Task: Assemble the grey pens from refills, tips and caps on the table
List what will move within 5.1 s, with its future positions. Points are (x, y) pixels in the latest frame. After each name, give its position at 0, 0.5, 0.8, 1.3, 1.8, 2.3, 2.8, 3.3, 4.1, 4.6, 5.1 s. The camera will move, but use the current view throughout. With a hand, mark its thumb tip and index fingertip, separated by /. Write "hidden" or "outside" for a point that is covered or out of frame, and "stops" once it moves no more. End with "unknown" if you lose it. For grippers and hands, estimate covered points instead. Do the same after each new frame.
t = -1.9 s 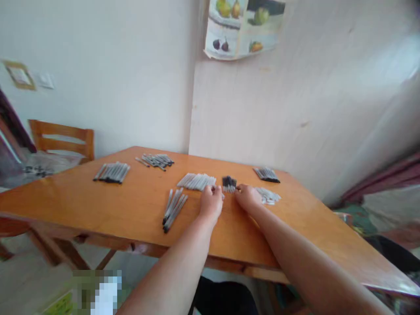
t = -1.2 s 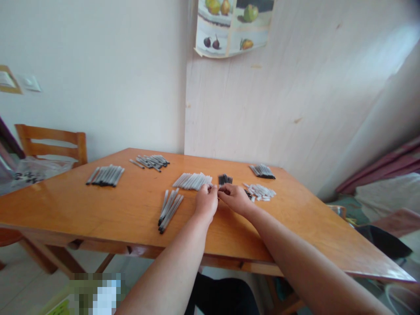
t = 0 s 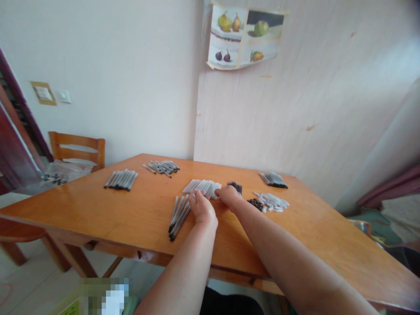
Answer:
grey pen: hidden hidden hidden hidden hidden hidden hidden hidden (186, 210) (219, 205) (236, 197)
clear pen cap: hidden hidden hidden hidden hidden hidden hidden hidden hidden (225, 201) (242, 195)
left hand: (195, 191)/(200, 192) (196, 190)/(201, 192) (197, 190)/(201, 192) (197, 190)/(201, 192) (203, 191)/(205, 191) (215, 192)/(215, 193) (195, 205)/(194, 203) (177, 212)/(179, 211) (186, 218)/(183, 217) (213, 213)/(211, 212) (235, 201)/(233, 200)
right hand: (217, 193)/(217, 198) (219, 199)/(215, 199) (217, 199)/(213, 199) (217, 194)/(213, 196) (234, 195)/(233, 201) (240, 198)/(242, 204) (240, 199)/(242, 204) (241, 200)/(241, 204) (241, 199)/(242, 204) (239, 194)/(236, 202) (247, 189)/(245, 195)

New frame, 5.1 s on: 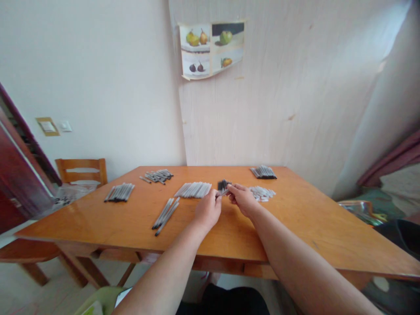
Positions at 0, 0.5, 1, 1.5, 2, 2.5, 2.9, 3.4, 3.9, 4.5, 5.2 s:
grey pen: (220, 194) (228, 193) (228, 191) (218, 188) (212, 187) (210, 188) (209, 188) stops
clear pen cap: (226, 192) (233, 187) (234, 186) (263, 179) (259, 186) (259, 187) hidden hidden hidden hidden hidden
left hand: (220, 198)/(219, 197) (227, 194)/(228, 200) (228, 191)/(229, 201) (218, 187)/(221, 195) (214, 188)/(216, 191) (212, 190)/(215, 190) (212, 188)/(213, 186) (212, 186)/(212, 186) stops
right hand: (229, 185)/(229, 191) (234, 181)/(234, 187) (234, 179)/(234, 186) (261, 178)/(261, 182) (256, 187)/(258, 189) (257, 187)/(259, 190) (234, 187)/(236, 193) (218, 197)/(219, 204) (218, 197)/(220, 200) stops

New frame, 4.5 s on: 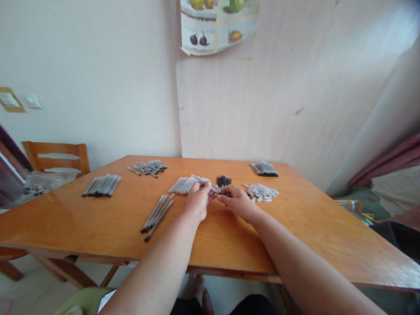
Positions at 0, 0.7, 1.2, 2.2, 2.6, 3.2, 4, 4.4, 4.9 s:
grey pen: (205, 184) (206, 185) (205, 185) (206, 187) (205, 187) (204, 187) (194, 184) (187, 181) (195, 183)
black pen tip: (218, 195) (219, 195) (219, 194) (220, 195) (226, 192) (247, 194) hidden hidden hidden
black ink refill: hidden hidden hidden hidden (217, 191) (217, 190) (217, 187) (232, 176) (231, 186)
left hand: (212, 182)/(209, 184) (211, 181)/(209, 184) (211, 180)/(208, 183) (211, 181)/(209, 186) (207, 180)/(206, 185) (208, 180)/(207, 185) (198, 176)/(198, 182) (192, 176)/(194, 184) (200, 177)/(201, 187)
right hand: (218, 196)/(221, 197) (219, 195)/(220, 197) (220, 193)/(221, 196) (222, 196)/(223, 196) (227, 194)/(227, 195) (249, 195)/(248, 196) (231, 192)/(232, 195) (244, 183)/(243, 187) (235, 187)/(237, 191)

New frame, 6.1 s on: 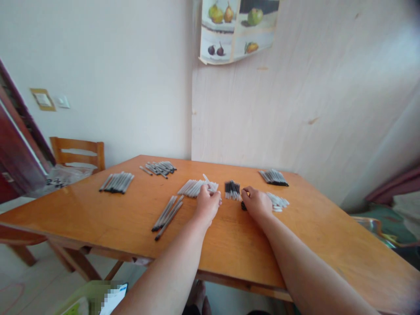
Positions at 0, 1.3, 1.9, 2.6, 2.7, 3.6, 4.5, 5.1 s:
grey pen: (210, 186) (187, 184) (187, 185) (184, 187) (184, 187) (184, 187) (184, 187) hidden
grey pen: (169, 220) hidden hidden (178, 206) (178, 206) (214, 202) (240, 195) (216, 195)
clear pen cap: hidden hidden hidden hidden hidden (219, 196) (244, 189) (261, 188)
left hand: (221, 192)/(215, 189) (188, 189)/(187, 189) (184, 187)/(184, 188) (177, 212)/(175, 211) (177, 213)/(175, 211) (214, 205)/(213, 209) (243, 196)/(244, 202) (219, 188)/(220, 188)
right hand: (244, 191)/(244, 193) (245, 188)/(243, 190) (245, 188)/(244, 190) (246, 189)/(245, 191) (247, 189)/(245, 191) (236, 190)/(234, 200) (249, 182)/(250, 190) (260, 190)/(259, 192)

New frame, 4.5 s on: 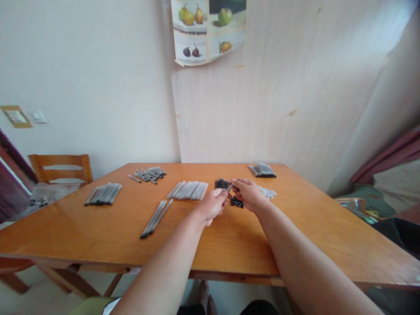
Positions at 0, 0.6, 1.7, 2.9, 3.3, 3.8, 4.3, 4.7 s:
grey pen: (225, 192) (203, 195) (204, 194) (203, 186) stops
clear pen cap: (230, 186) (247, 183) (260, 181) hidden hidden hidden hidden hidden
black pen tip: hidden (204, 212) (211, 207) (216, 197) stops
left hand: (229, 193)/(231, 199) (206, 188)/(208, 188) (204, 187)/(205, 187) (210, 185)/(208, 187) stops
right hand: (234, 179)/(236, 186) (247, 185)/(246, 187) (257, 181)/(256, 184) (218, 197)/(220, 201) stops

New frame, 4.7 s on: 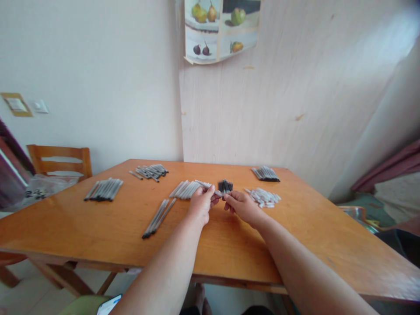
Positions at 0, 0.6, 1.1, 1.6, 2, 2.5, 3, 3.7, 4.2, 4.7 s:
grey pen: (209, 190) (208, 192) (207, 191) (209, 192) (208, 191) (184, 185) (194, 185) (198, 184) (197, 182) (193, 177)
black pen tip: (223, 199) (226, 200) (250, 189) (248, 196) hidden hidden hidden hidden hidden hidden
black ink refill: hidden (219, 197) (220, 195) (221, 195) (221, 195) (227, 184) (234, 185) (232, 190) stops
left hand: (216, 185)/(213, 189) (211, 184)/(210, 190) (208, 184)/(208, 189) (209, 183)/(210, 189) (211, 184)/(211, 189) (190, 180)/(192, 184) (195, 182)/(199, 186) (202, 184)/(204, 187) (205, 187)/(200, 184) (193, 186)/(192, 183)
right hand: (224, 198)/(225, 203) (227, 202)/(228, 203) (250, 190)/(250, 192) (249, 196)/(250, 198) (228, 197)/(230, 204) (242, 189)/(242, 194) (242, 189)/(245, 193) (232, 194)/(237, 197) (231, 194)/(236, 197) (235, 189)/(238, 194)

